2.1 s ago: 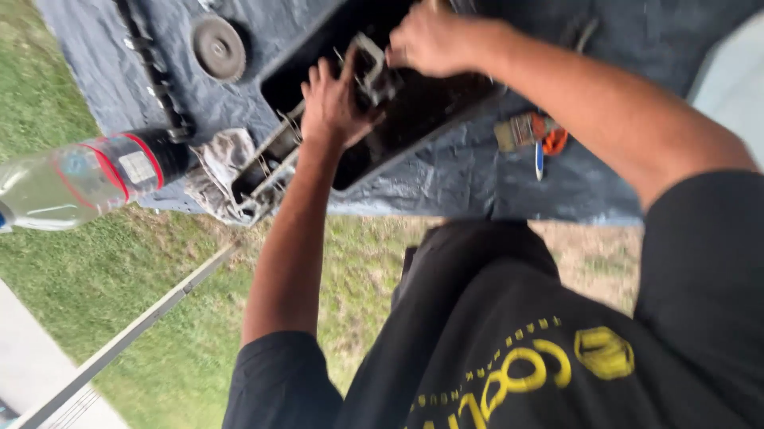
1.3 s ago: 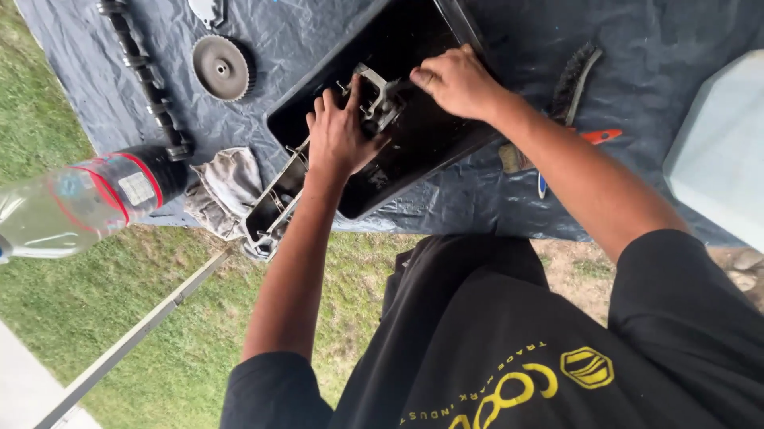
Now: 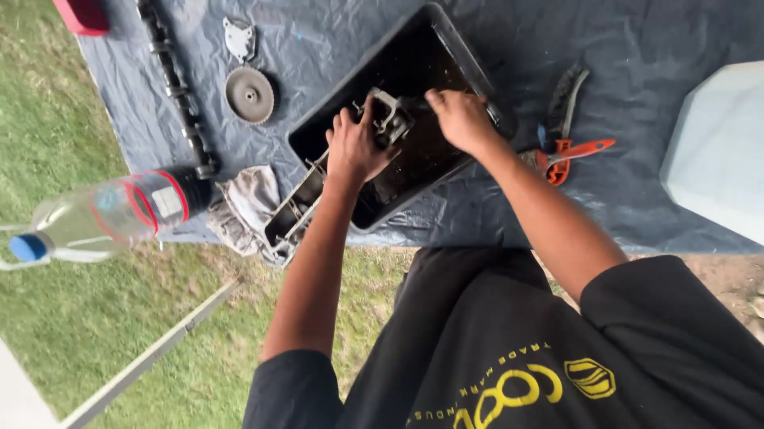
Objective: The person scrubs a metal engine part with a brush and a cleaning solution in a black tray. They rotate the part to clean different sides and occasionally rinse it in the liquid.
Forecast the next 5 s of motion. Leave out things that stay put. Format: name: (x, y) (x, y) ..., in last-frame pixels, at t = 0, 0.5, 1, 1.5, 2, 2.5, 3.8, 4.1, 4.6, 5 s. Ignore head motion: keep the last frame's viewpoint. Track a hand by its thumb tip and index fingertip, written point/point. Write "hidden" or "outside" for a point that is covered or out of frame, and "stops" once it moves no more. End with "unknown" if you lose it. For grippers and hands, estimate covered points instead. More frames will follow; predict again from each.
small black scrubbing brush: (418, 102) (400, 114) (404, 111) (404, 115) (405, 120) (406, 124) hidden hidden hidden hidden
right hand: (429, 89)/(440, 115) (402, 106)/(426, 127) (409, 104)/(435, 119) (411, 120)/(435, 136) (402, 117)/(429, 134) (407, 113)/(440, 137) (396, 120)/(426, 115) (397, 124)/(428, 127) (395, 124)/(430, 126) (399, 121)/(432, 119)

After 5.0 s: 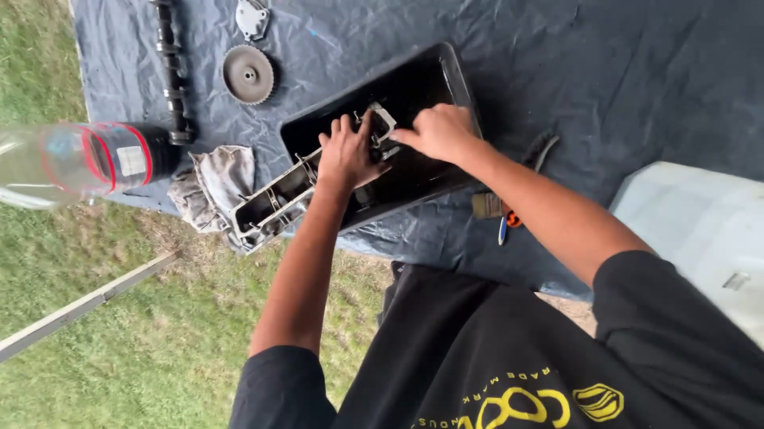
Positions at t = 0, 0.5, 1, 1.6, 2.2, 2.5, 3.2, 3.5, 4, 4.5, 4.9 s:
long silver metal engine housing: (310, 179) (309, 178) (314, 173) (347, 176) (334, 184) (330, 187) (333, 182) (300, 186) (320, 185) (339, 173) (351, 173)
small black scrubbing brush: hidden hidden (475, 155) (460, 176) (455, 177) (439, 175) (390, 196) (411, 189) (428, 168) (427, 162) (413, 147)
left hand: (392, 169)/(369, 112) (390, 169)/(371, 110) (391, 167)/(365, 107) (368, 206)/(367, 130) (345, 225)/(344, 144) (343, 229)/(337, 148) (348, 218)/(341, 140) (365, 209)/(362, 135) (373, 180)/(381, 140) (393, 155)/(378, 134) (387, 149)/(380, 117)
right hand: (393, 137)/(421, 142) (400, 133)/(428, 144) (475, 168)/(489, 170) (458, 181)/(466, 179) (455, 183)/(461, 178) (441, 183)/(448, 176) (395, 206)/(398, 202) (413, 196)/(417, 195) (432, 170)/(434, 168) (429, 168)/(430, 166) (417, 155)/(412, 155)

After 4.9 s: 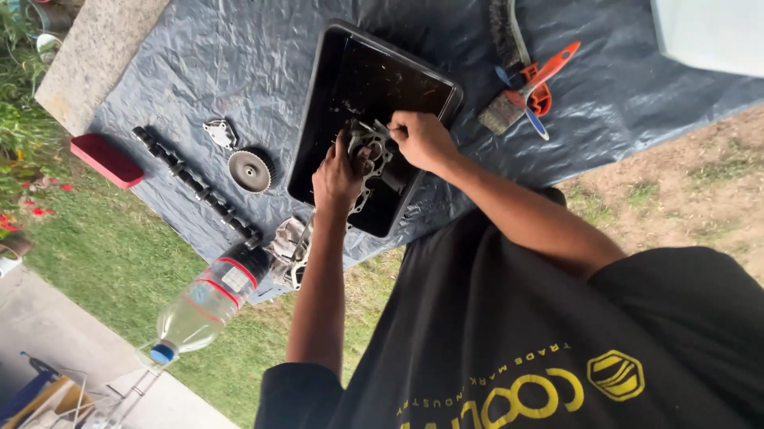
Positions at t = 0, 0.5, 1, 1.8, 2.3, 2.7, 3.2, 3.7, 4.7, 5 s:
long silver metal engine housing: (356, 191) (355, 195) (318, 212) (321, 214) (323, 215) (324, 213) (324, 212) (347, 181) (324, 204) (323, 214)
small black scrubbing brush: (386, 130) (390, 133) (390, 132) (393, 128) (389, 124) (398, 130) (400, 130) (434, 102) (414, 124) (401, 131)
left hand: (366, 150)/(345, 129) (369, 147)/(347, 145) (369, 144)/(347, 140) (369, 146)/(349, 140) (372, 146)/(350, 139) (373, 143)/(351, 138) (376, 147)/(351, 141) (373, 183)/(341, 167) (337, 227)/(312, 208) (342, 225)/(321, 210)
right hand: (394, 134)/(392, 136) (400, 135)/(400, 139) (402, 129)/(401, 134) (401, 130)/(401, 132) (400, 127)/(401, 133) (409, 133)/(410, 136) (409, 130)/(414, 133) (437, 103)/(441, 101) (420, 127)/(425, 122) (409, 130)/(411, 125)

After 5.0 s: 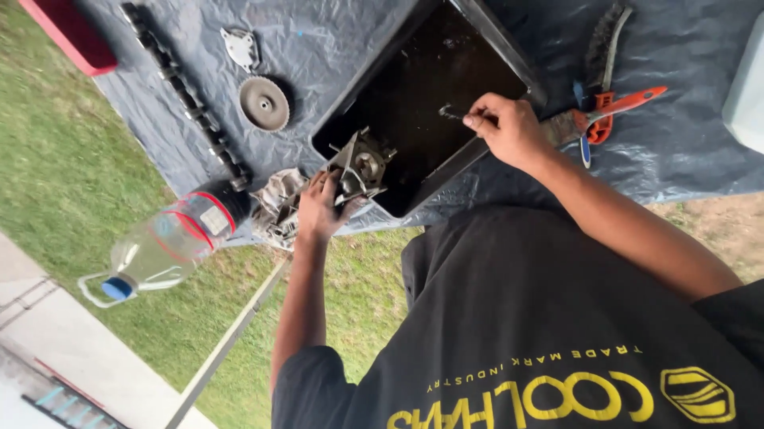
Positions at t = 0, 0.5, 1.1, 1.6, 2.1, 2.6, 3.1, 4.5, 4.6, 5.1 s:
long silver metal engine housing: (346, 179) (349, 178) (327, 167) (320, 173) (328, 160) (328, 161) (330, 162) (334, 161) (338, 163) (344, 154)
small black scrubbing brush: (458, 117) (387, 173) (378, 154) (384, 153) (373, 158) hidden hidden hidden hidden hidden
left hand: (365, 196)/(344, 172) (374, 194)/(351, 175) (366, 173)/(338, 163) (367, 173)/(340, 164) (369, 171)/(340, 161) (370, 174)/(344, 174) (371, 167)/(346, 170) (376, 177)/(350, 170) (381, 179)/(349, 165) (382, 172)/(356, 165)
right hand: (467, 119)/(470, 114) (391, 174)/(398, 181) (379, 144)/(402, 157) (381, 151)/(403, 154) (371, 157)/(392, 158) (360, 156)/(388, 160) (372, 150)/(399, 151) (407, 138)/(436, 131) (381, 167)/(409, 159) (382, 160)/(407, 156)

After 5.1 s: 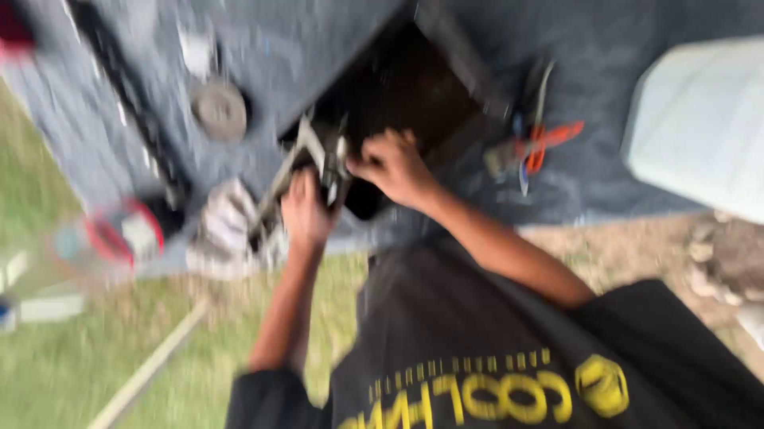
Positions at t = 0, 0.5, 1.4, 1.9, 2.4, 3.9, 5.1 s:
long silver metal engine housing: (306, 164) (301, 181) (320, 209) (335, 224) (356, 205) (371, 143) (357, 147)
small black scrubbing brush: hidden (371, 150) (493, 210) (446, 131) (422, 130) (410, 94) (415, 94)
left hand: (344, 184)/(317, 177) (346, 192)/(318, 186) (350, 244)/(313, 233) (353, 271)/(318, 243) (363, 250)/(335, 219) (411, 101)/(383, 95) (407, 113)/(379, 76)
right hand: (345, 171)/(370, 169) (366, 148)/(393, 156) (515, 187)/(484, 232) (444, 128)/(467, 138) (426, 129)/(435, 131) (415, 99)/(414, 101) (423, 98)/(435, 106)

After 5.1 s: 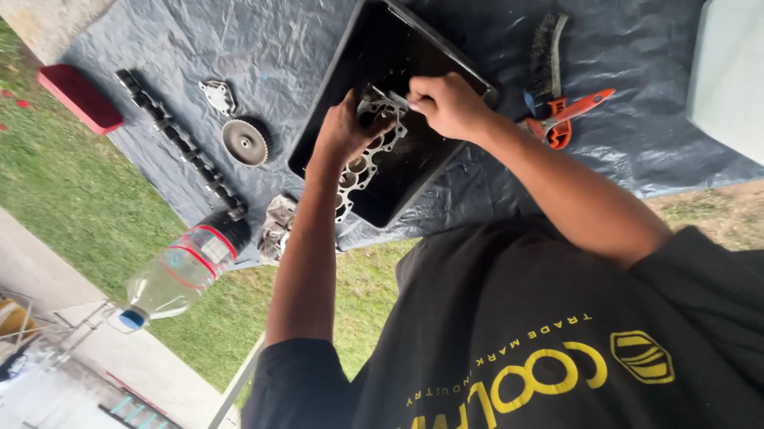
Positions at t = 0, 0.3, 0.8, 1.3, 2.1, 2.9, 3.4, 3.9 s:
long silver metal engine housing: (356, 164) (356, 167) (353, 168) (358, 178) (338, 196) (338, 220) (345, 208) (350, 198)
small black scrubbing brush: (402, 101) (400, 100) (404, 103) (436, 119) (417, 130) (412, 120) (390, 170) (391, 156)
left hand: (397, 123)/(368, 88) (396, 122)/(368, 88) (392, 122)/(365, 101) (394, 142)/(366, 124) (347, 225)/(324, 205) (343, 257)/(313, 204) (355, 236)/(341, 209) (365, 221)/(338, 205)
right hand: (412, 103)/(424, 110) (409, 101)/(421, 107) (412, 105)/(419, 106) (452, 125)/(452, 125) (445, 137)/(435, 138) (420, 125)/(417, 119) (395, 178)/(396, 174) (384, 165)/(399, 162)

